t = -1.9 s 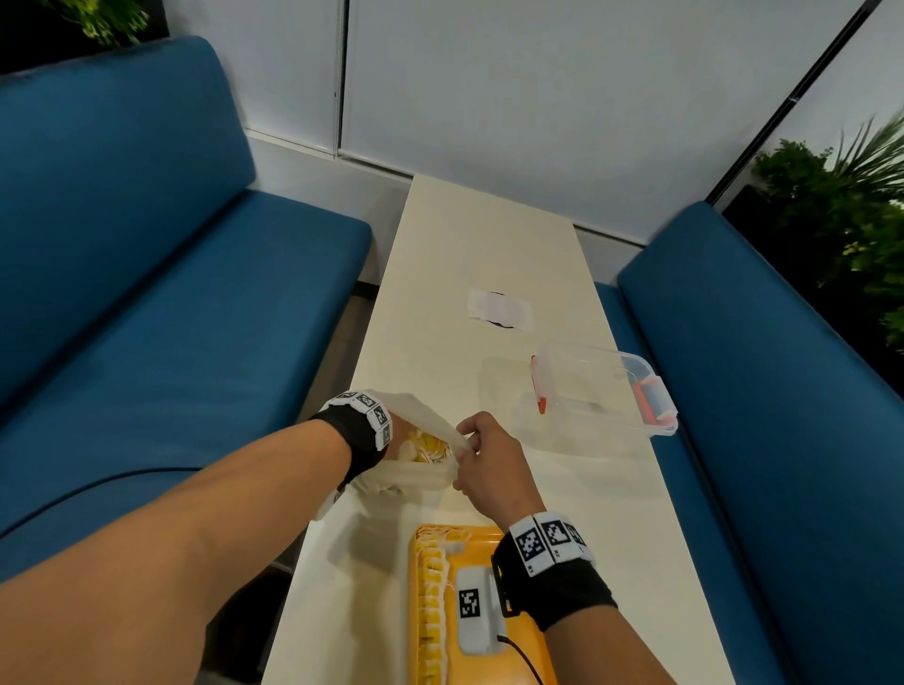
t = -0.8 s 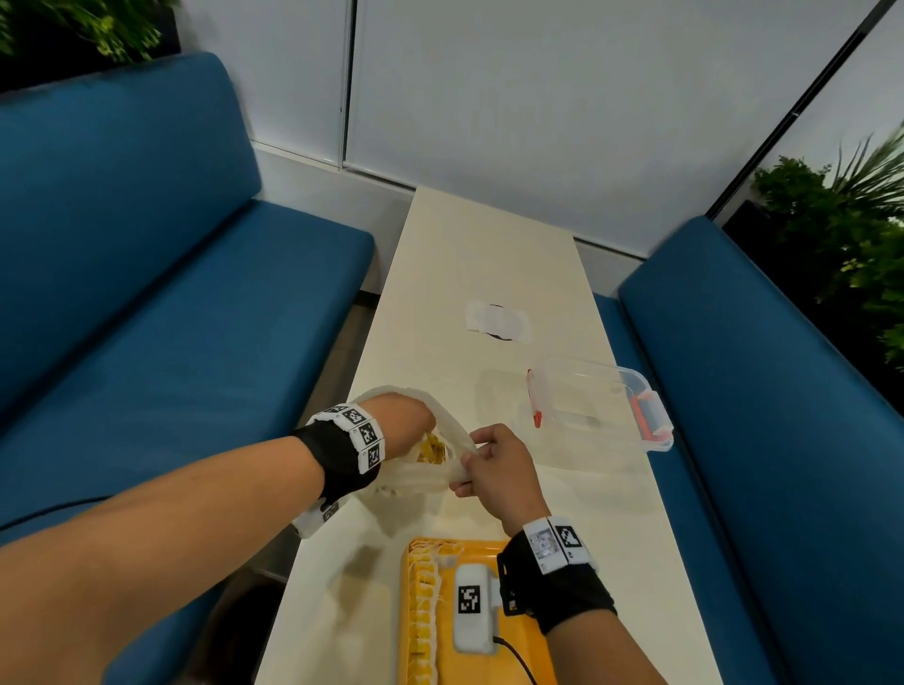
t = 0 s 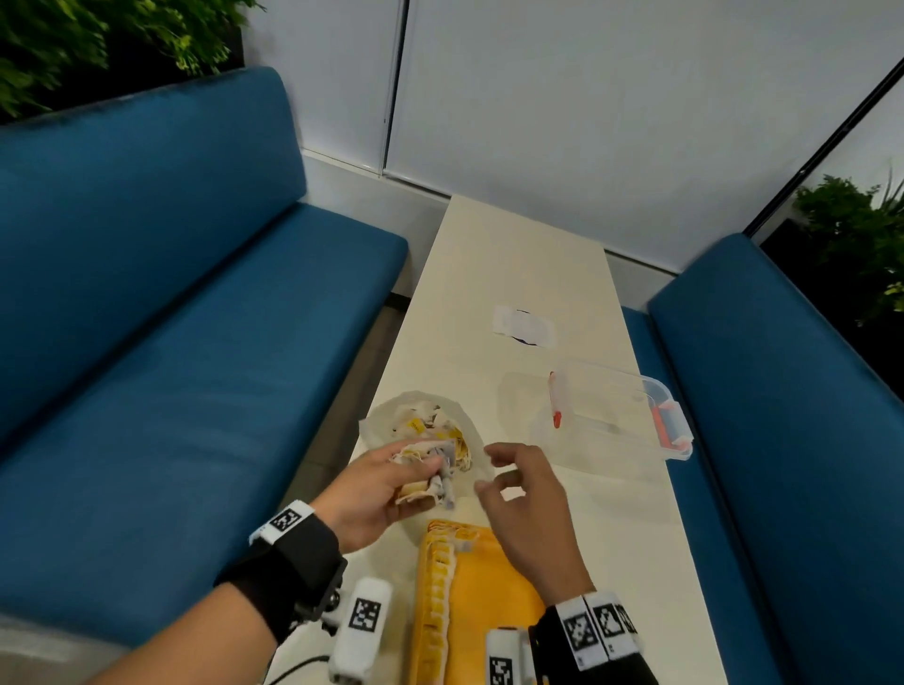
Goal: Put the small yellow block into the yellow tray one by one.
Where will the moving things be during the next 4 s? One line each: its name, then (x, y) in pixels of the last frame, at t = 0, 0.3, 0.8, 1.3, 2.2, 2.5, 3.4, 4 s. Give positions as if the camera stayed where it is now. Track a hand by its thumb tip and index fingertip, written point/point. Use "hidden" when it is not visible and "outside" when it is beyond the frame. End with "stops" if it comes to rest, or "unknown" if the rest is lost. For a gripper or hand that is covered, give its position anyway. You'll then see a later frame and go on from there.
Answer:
bunch of yellow-and-white packets: (425, 470) (416, 527) (403, 564) (399, 553) (382, 551) (386, 555) (397, 544) (392, 543)
left hand: (439, 459)/(449, 447) (426, 503)/(439, 499) (419, 517)/(440, 537) (409, 514)/(426, 525) (402, 542)/(404, 525) (409, 550)/(406, 527) (434, 573)/(413, 531) (427, 567)/(410, 534)
right hand: (479, 481)/(485, 450) (422, 554)/(430, 484) (414, 552)/(414, 528) (423, 553)/(400, 523) (465, 552)/(472, 552) (491, 560)/(489, 561) (477, 555)/(474, 549) (492, 501)/(465, 532)

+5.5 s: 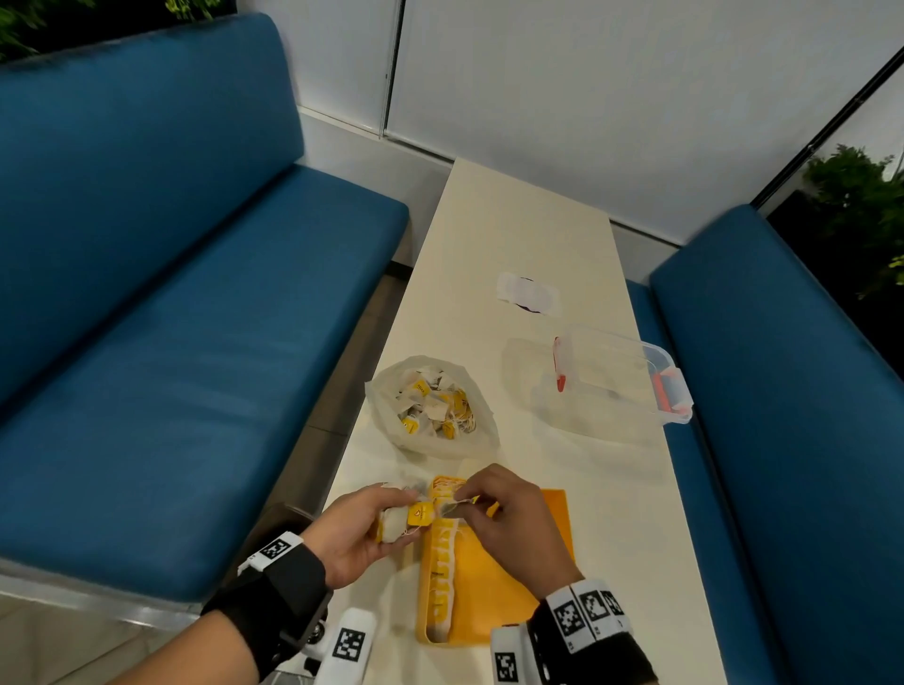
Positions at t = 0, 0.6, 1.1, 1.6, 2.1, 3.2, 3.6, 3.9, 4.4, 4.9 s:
bunch of yellow-and-white packets: (401, 520) (400, 500) (403, 489) (404, 491) (397, 508) (397, 502) (393, 499) (393, 498) (400, 482) (396, 488)
small yellow-and-white packet: (455, 507) (484, 519) (472, 516) (466, 513) stops
small yellow-and-white packet: hidden hidden hidden hidden hidden (449, 492) (483, 471) (472, 469) (422, 493) (428, 484)
left hand: (420, 495)/(424, 493) (423, 498)/(415, 481) (439, 518)/(415, 487) (437, 523)/(415, 490) (411, 480)/(413, 481) (413, 480)/(420, 481) (409, 482)/(415, 479) (410, 475)/(412, 473) (413, 458)/(417, 453) (413, 459)/(419, 454)
right hand: (454, 509)/(457, 504) (493, 525)/(494, 522) (479, 526)/(477, 521) (469, 516)/(473, 510) (483, 497)/(485, 490) (452, 503)/(452, 474) (487, 474)/(486, 458) (483, 475)/(476, 460) (431, 501)/(434, 492) (437, 483)/(440, 480)

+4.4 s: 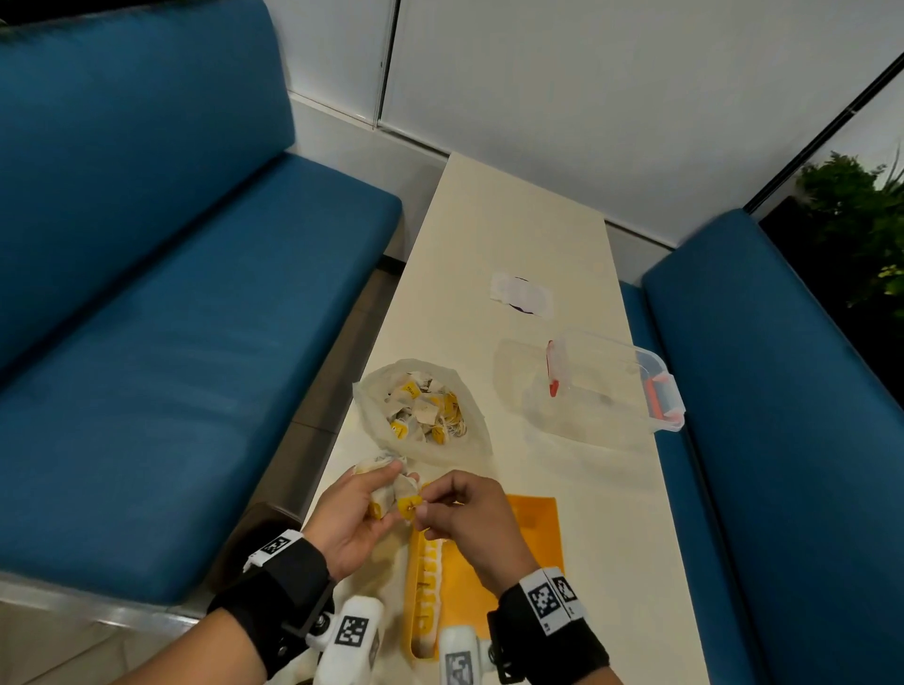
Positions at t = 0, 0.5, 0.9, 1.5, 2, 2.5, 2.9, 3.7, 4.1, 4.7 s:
bunch of yellow-and-white packets: (387, 490) (383, 496) (376, 504) (387, 494) (393, 495) (393, 495) (382, 492) (371, 508) (371, 508) (379, 500)
small yellow-and-white packet: (410, 504) (416, 494) (452, 506) (457, 559) (457, 535) (453, 533) stops
small yellow-and-white packet: hidden hidden hidden hidden hidden hidden hidden hidden (410, 507) (470, 550)
left hand: (402, 465)/(405, 459) (401, 467)/(407, 461) (401, 485)/(401, 479) (417, 505)/(403, 490) (428, 523)/(405, 494) (427, 524)/(405, 493) (418, 508)/(402, 495) (376, 468)/(397, 491) (385, 483)/(396, 493) (406, 515)/(396, 505)
right hand: (419, 512)/(423, 502) (426, 493)/(429, 490) (471, 501)/(469, 502) (473, 561)/(467, 559) (459, 529)/(455, 522) (450, 525)/(459, 512) (461, 521)/(472, 507) (384, 523)/(365, 495) (412, 509)/(423, 505) (478, 551)/(484, 547)

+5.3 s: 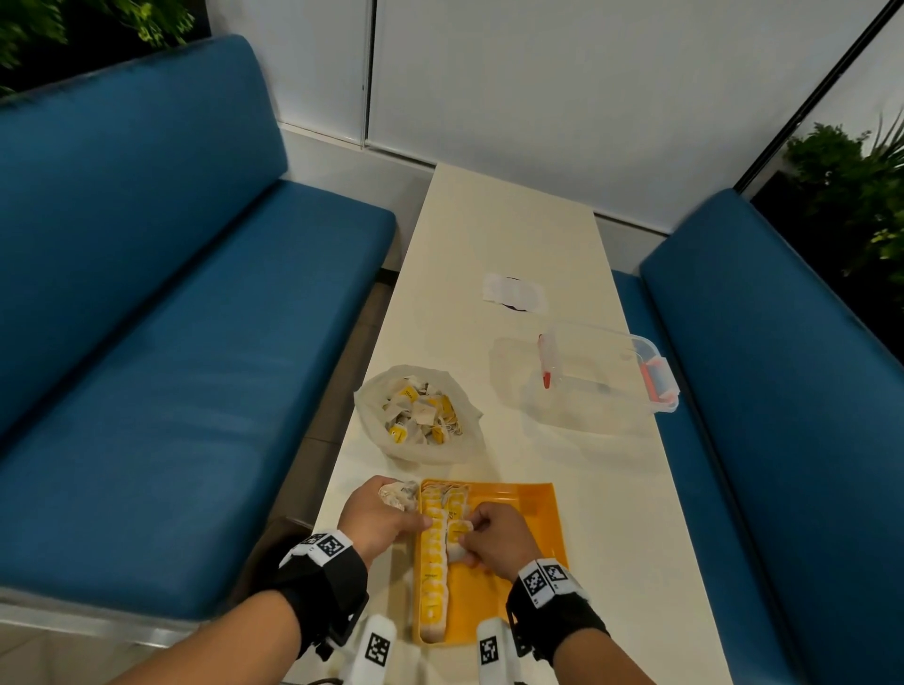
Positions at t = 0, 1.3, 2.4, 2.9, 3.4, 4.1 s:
bunch of yellow-and-white packets: (400, 496) (387, 492) (384, 504) (396, 494) (399, 493) (372, 498)
small yellow-and-white packet: hidden hidden (471, 486) (462, 544) (456, 539) (454, 534)
left hand: (434, 532)/(409, 497) (384, 449)/(417, 477) (398, 482)/(401, 488) (430, 528)/(406, 498) (431, 530)/(411, 494) (371, 461)/(390, 493)
right hand: (464, 543)/(468, 536) (379, 503)/(382, 484) (484, 485)/(489, 485) (469, 541)/(474, 533) (464, 538)/(468, 529) (461, 494)/(460, 491)

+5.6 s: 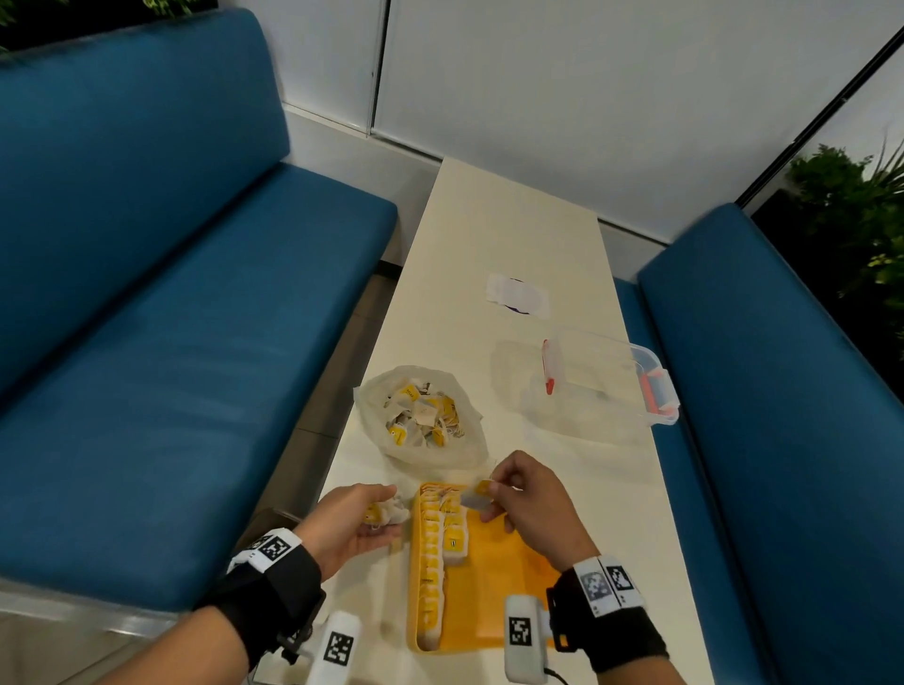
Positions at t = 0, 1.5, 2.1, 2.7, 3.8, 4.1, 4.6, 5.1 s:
bunch of yellow-and-white packets: (383, 511) (376, 502) (405, 496) (412, 490) (392, 498) (399, 496) (401, 501) (392, 497)
small yellow-and-white packet: (477, 494) (451, 554) (451, 554) (451, 554) (451, 554) (451, 554) hidden hidden
small yellow-and-white packet: hidden hidden hidden hidden (477, 536) (471, 564) (455, 567) (454, 563)
left hand: (396, 491)/(398, 500) (379, 456)/(395, 498) (387, 444)/(408, 485) (420, 495)/(430, 490) (401, 501)/(401, 511) (422, 508)/(409, 510) (426, 527)/(414, 516) (389, 472)/(406, 496)
right hand: (492, 485)/(498, 485) (414, 511)/(427, 475) (410, 494)/(416, 491) (433, 480)/(437, 475) (488, 535)/(488, 530) (478, 558)/(480, 554) (457, 565)/(465, 556) (458, 517)/(466, 515)

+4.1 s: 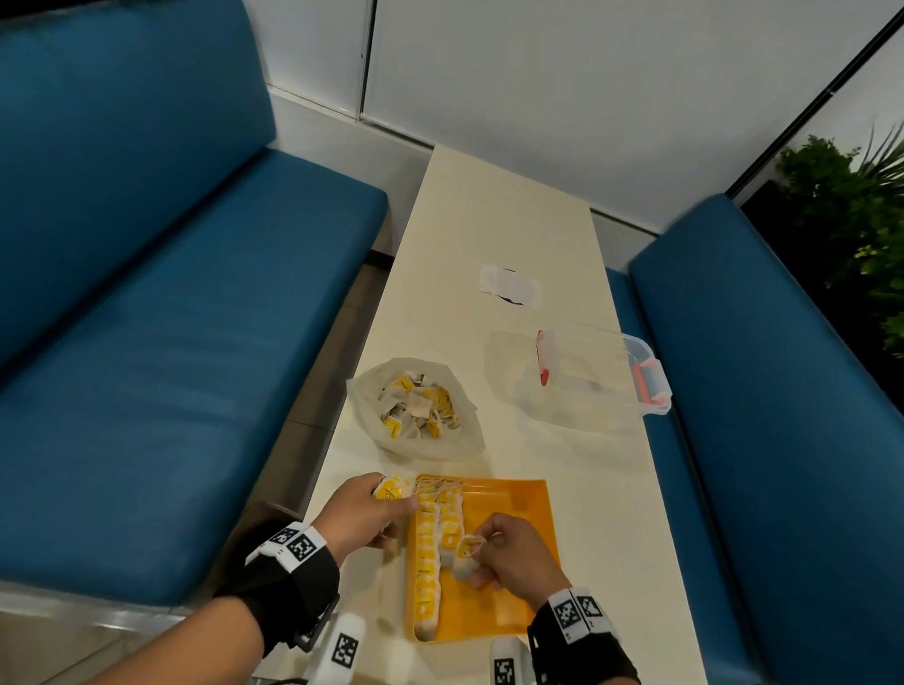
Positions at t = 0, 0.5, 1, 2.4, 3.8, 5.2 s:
small yellow-and-white packet: hidden hidden hidden (468, 519) (449, 559) (450, 558)
left hand: (418, 500)/(405, 503) (422, 519)/(410, 509) (384, 465)/(402, 489) (392, 506)/(389, 501) (405, 491)/(405, 493) (403, 494)/(401, 492)
right hand: (474, 548)/(476, 544) (453, 556)/(461, 547) (454, 509)/(462, 507) (477, 513)/(484, 517) (453, 540)/(461, 531) (475, 518)/(484, 523)

